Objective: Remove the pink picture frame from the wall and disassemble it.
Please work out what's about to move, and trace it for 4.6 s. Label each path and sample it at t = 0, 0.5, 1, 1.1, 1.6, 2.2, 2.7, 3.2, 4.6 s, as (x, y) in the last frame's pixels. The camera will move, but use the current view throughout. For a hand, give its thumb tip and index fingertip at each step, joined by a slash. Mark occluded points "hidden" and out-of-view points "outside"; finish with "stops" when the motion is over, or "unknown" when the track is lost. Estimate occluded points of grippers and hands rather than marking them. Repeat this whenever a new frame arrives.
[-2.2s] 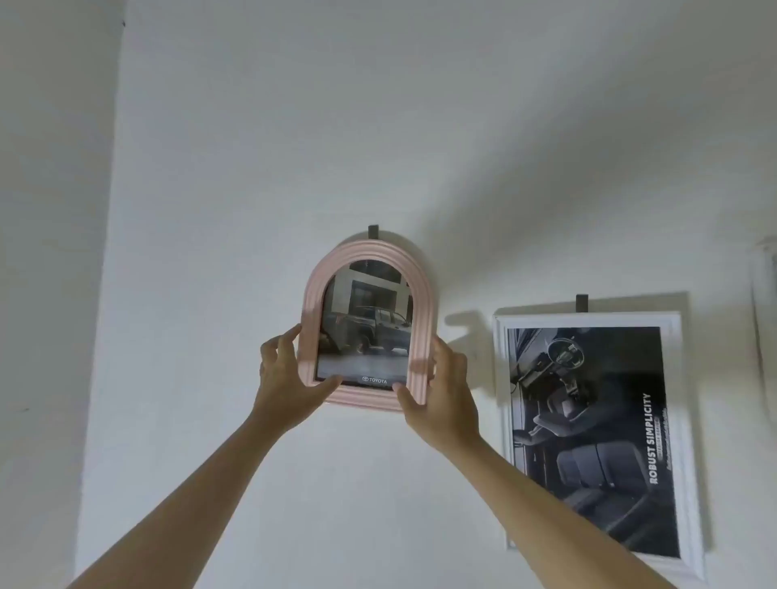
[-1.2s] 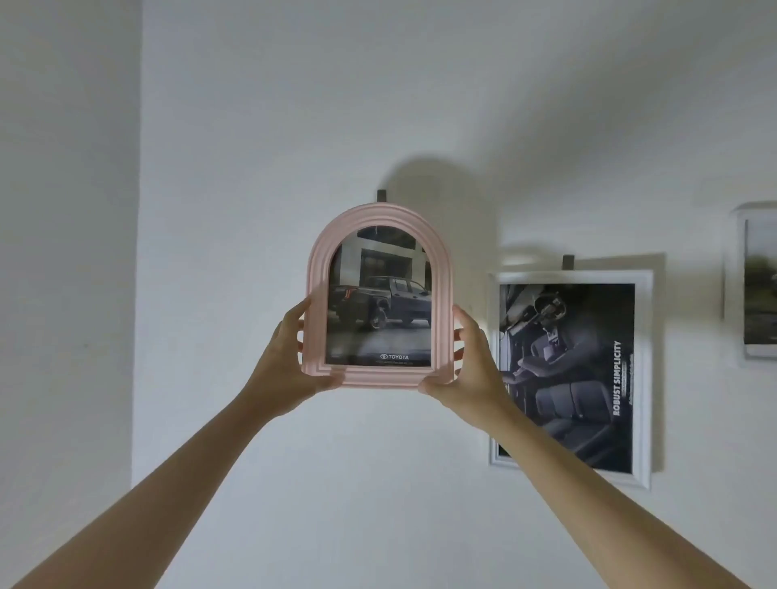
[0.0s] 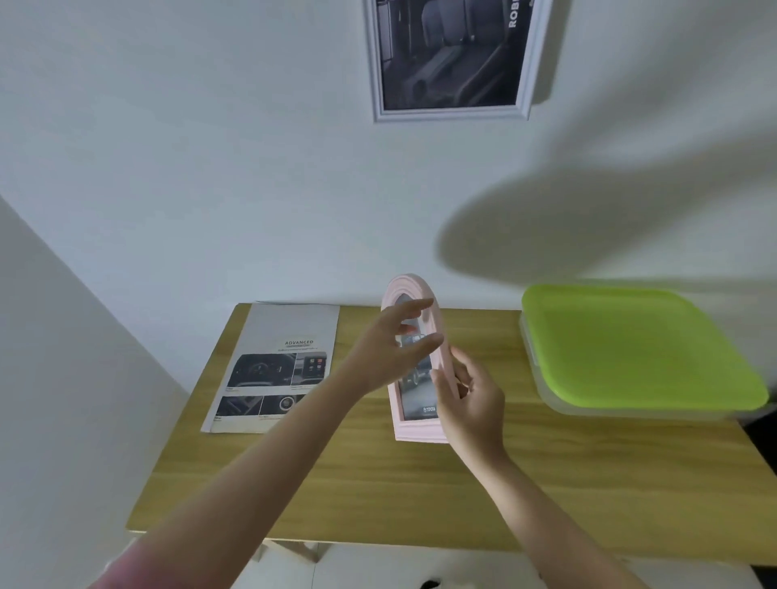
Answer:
pink arched picture frame: (416, 362) (420, 358) (430, 369) (424, 372) (411, 413) (400, 430) (399, 438) stops
stained arched backing board: hidden hidden (435, 369) (428, 372) (414, 413) (401, 429) (399, 436) (402, 436) (405, 426)
left hand: (440, 335)/(435, 300) (442, 328)/(431, 303) (384, 342)/(380, 318) (371, 352)/(371, 326) (397, 474)/(362, 415) (390, 502)/(348, 425) (386, 502)/(351, 423) (387, 501)/(348, 422) (387, 502)/(354, 418)
right hand: (437, 371)/(446, 347) (439, 382)/(440, 354) (473, 377)/(489, 343) (471, 384)/(485, 349) (443, 435)/(469, 397) (419, 465)/(452, 424) (397, 385)/(402, 356) (386, 391)/(395, 360) (451, 470)/(472, 437)

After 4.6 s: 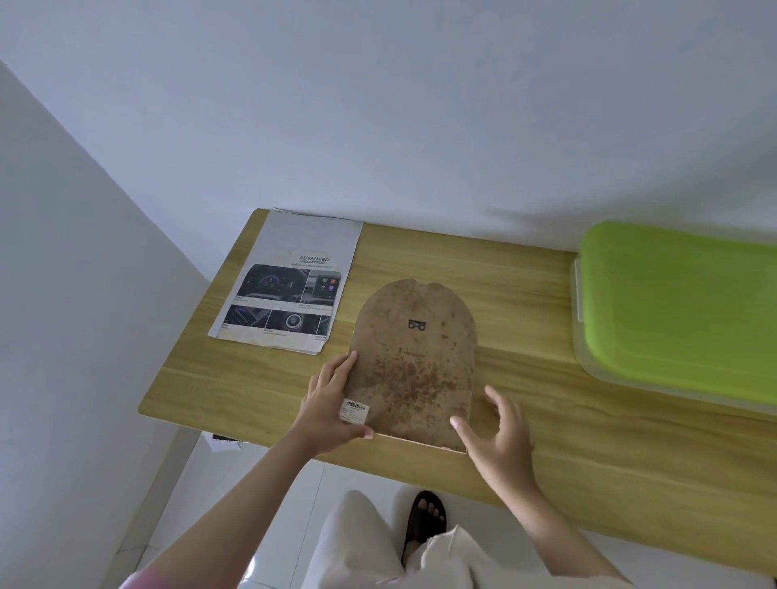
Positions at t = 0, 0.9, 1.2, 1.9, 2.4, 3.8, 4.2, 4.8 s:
pink arched picture frame: (410, 374) (365, 345) stops
stained arched backing board: (412, 364) (370, 320) (455, 334) (516, 371) stops
arched dark pickup print with pale back: hidden hidden (365, 347) (365, 347) (365, 347) (381, 339) (447, 362) (591, 479)
left hand: (378, 437)/(356, 349) (346, 391)/(326, 310) (420, 399)/(402, 330) (468, 425)/(454, 393) (381, 392)/(340, 345) (335, 371)/(311, 332) (375, 380)/(379, 344) (537, 491)/(551, 448)
right hand: (452, 418)/(483, 388) (401, 391)/(441, 356) (484, 402)/(524, 370) (532, 440)/(562, 412) (445, 354)/(463, 325) (410, 293)/(411, 267) (492, 319)/(500, 290) (656, 446)/(678, 433)

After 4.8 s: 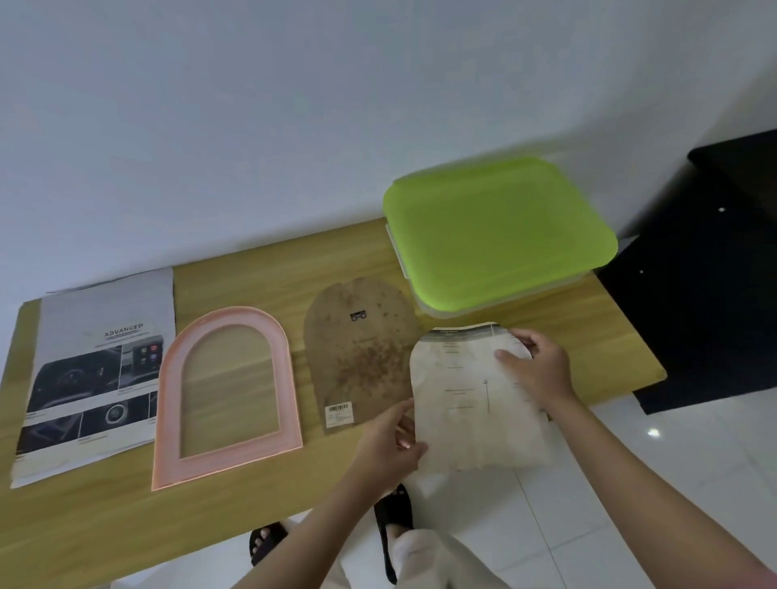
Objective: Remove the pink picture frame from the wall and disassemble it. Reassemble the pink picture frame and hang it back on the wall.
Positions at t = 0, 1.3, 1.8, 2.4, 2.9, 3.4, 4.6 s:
arched dark pickup print with pale back: (477, 398) (524, 365) stops
arched print with dashboard photos and silver truck: (91, 395) (91, 395) (91, 395) (97, 394) (75, 386) (90, 373) (223, 400)
left hand: (424, 443)/(423, 400) (355, 411)/(339, 379) (66, 439)/(52, 419) (54, 453)/(32, 421) (43, 449)/(18, 425) (38, 434)/(19, 412) (169, 455)/(161, 434)
right hand: (498, 353)/(509, 334) (406, 349)/(412, 333) (133, 354)/(145, 327) (116, 377)/(146, 320) (94, 347)/(87, 307) (128, 320)/(130, 277) (251, 375)/(270, 330)

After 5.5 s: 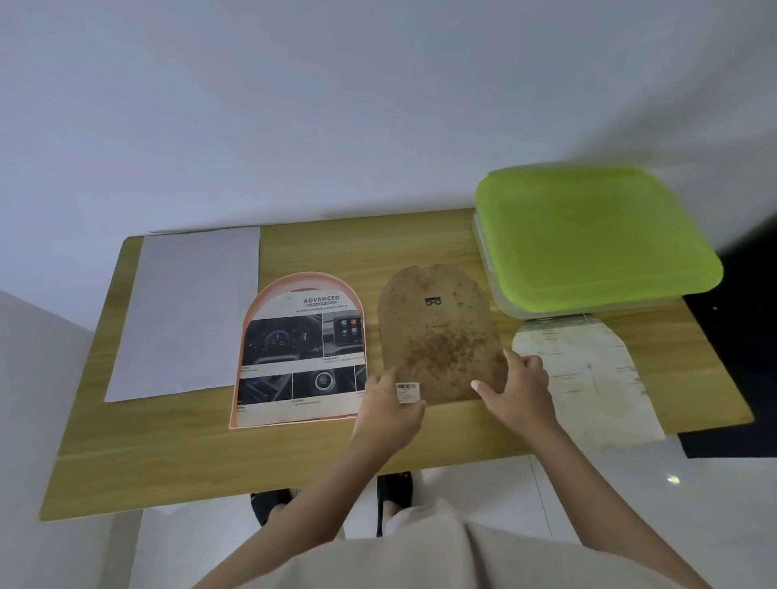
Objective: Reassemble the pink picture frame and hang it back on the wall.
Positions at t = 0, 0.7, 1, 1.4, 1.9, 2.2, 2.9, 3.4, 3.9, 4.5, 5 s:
pink arched picture frame: (301, 351) (301, 351) (301, 351) (301, 351) (301, 351) (298, 344) (299, 344) (300, 347) (301, 350) (313, 322) (299, 286)
stained arched backing board: (439, 334) (416, 330) (336, 341) (305, 348) (310, 348) (308, 348) (310, 346) (311, 349) (311, 351) (324, 322) (316, 283)
left hand: (420, 395)/(397, 370) (373, 395)/(357, 353) (281, 408)/(271, 365) (245, 413)/(236, 372) (249, 412)/(241, 377) (248, 410)/(237, 374) (242, 410)/(238, 373) (246, 410)/(242, 335) (245, 412)/(245, 332) (256, 390)/(250, 328) (258, 346)/(243, 296)
right hand: (474, 380)/(508, 349) (448, 385)/(483, 331) (359, 391)/(395, 333) (324, 396)/(361, 341) (340, 399)/(362, 349) (335, 402)/(361, 353) (332, 408)/(355, 339) (329, 384)/(346, 311) (330, 383)/(346, 302) (345, 364)/(367, 285) (310, 301)/(332, 262)

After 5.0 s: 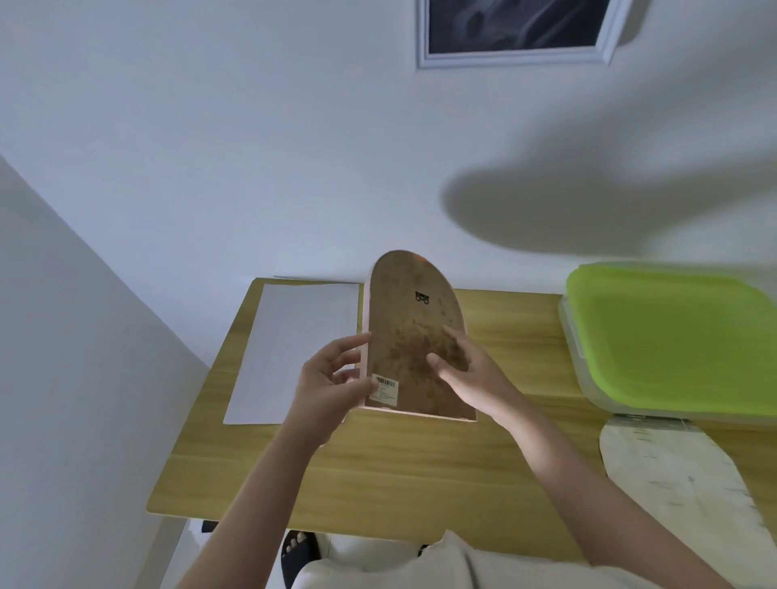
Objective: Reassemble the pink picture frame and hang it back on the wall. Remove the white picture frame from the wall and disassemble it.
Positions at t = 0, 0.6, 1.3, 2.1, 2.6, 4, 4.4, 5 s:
pink arched picture frame: (414, 340) (408, 324) (308, 256) outside outside outside stops
arched print with dashboard photos and silver truck: hidden (405, 320) (314, 253) outside outside outside stops
white rectangular frame with car interior picture: (520, 29) (520, 29) (520, 29) (520, 29) (520, 29) (520, 29) outside outside
left hand: (378, 386)/(374, 340) (433, 402)/(420, 357) (248, 321)/(243, 281) outside outside outside (446, 5)/outside (419, 1)/outside
right hand: (423, 355)/(438, 324) (433, 324)/(451, 280) (394, 248)/(395, 210) outside outside outside outside outside

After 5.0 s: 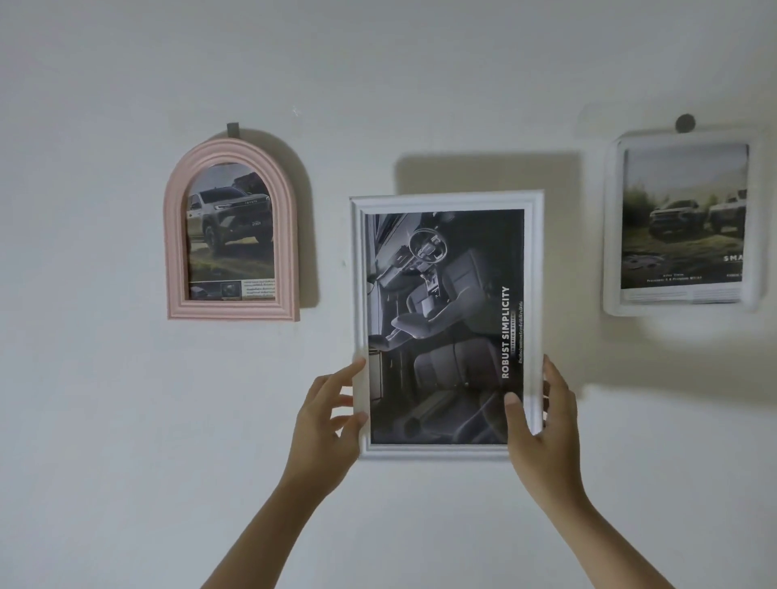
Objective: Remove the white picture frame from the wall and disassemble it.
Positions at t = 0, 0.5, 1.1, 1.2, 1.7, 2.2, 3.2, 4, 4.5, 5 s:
white rectangular frame with car interior picture: (447, 325) (426, 534) outside outside outside outside outside outside outside outside
left hand: (363, 413)/(367, 365) outside/(328, 579) outside outside outside outside outside outside outside outside
right hand: (506, 393)/(533, 355) outside outside outside outside outside outside outside outside outside

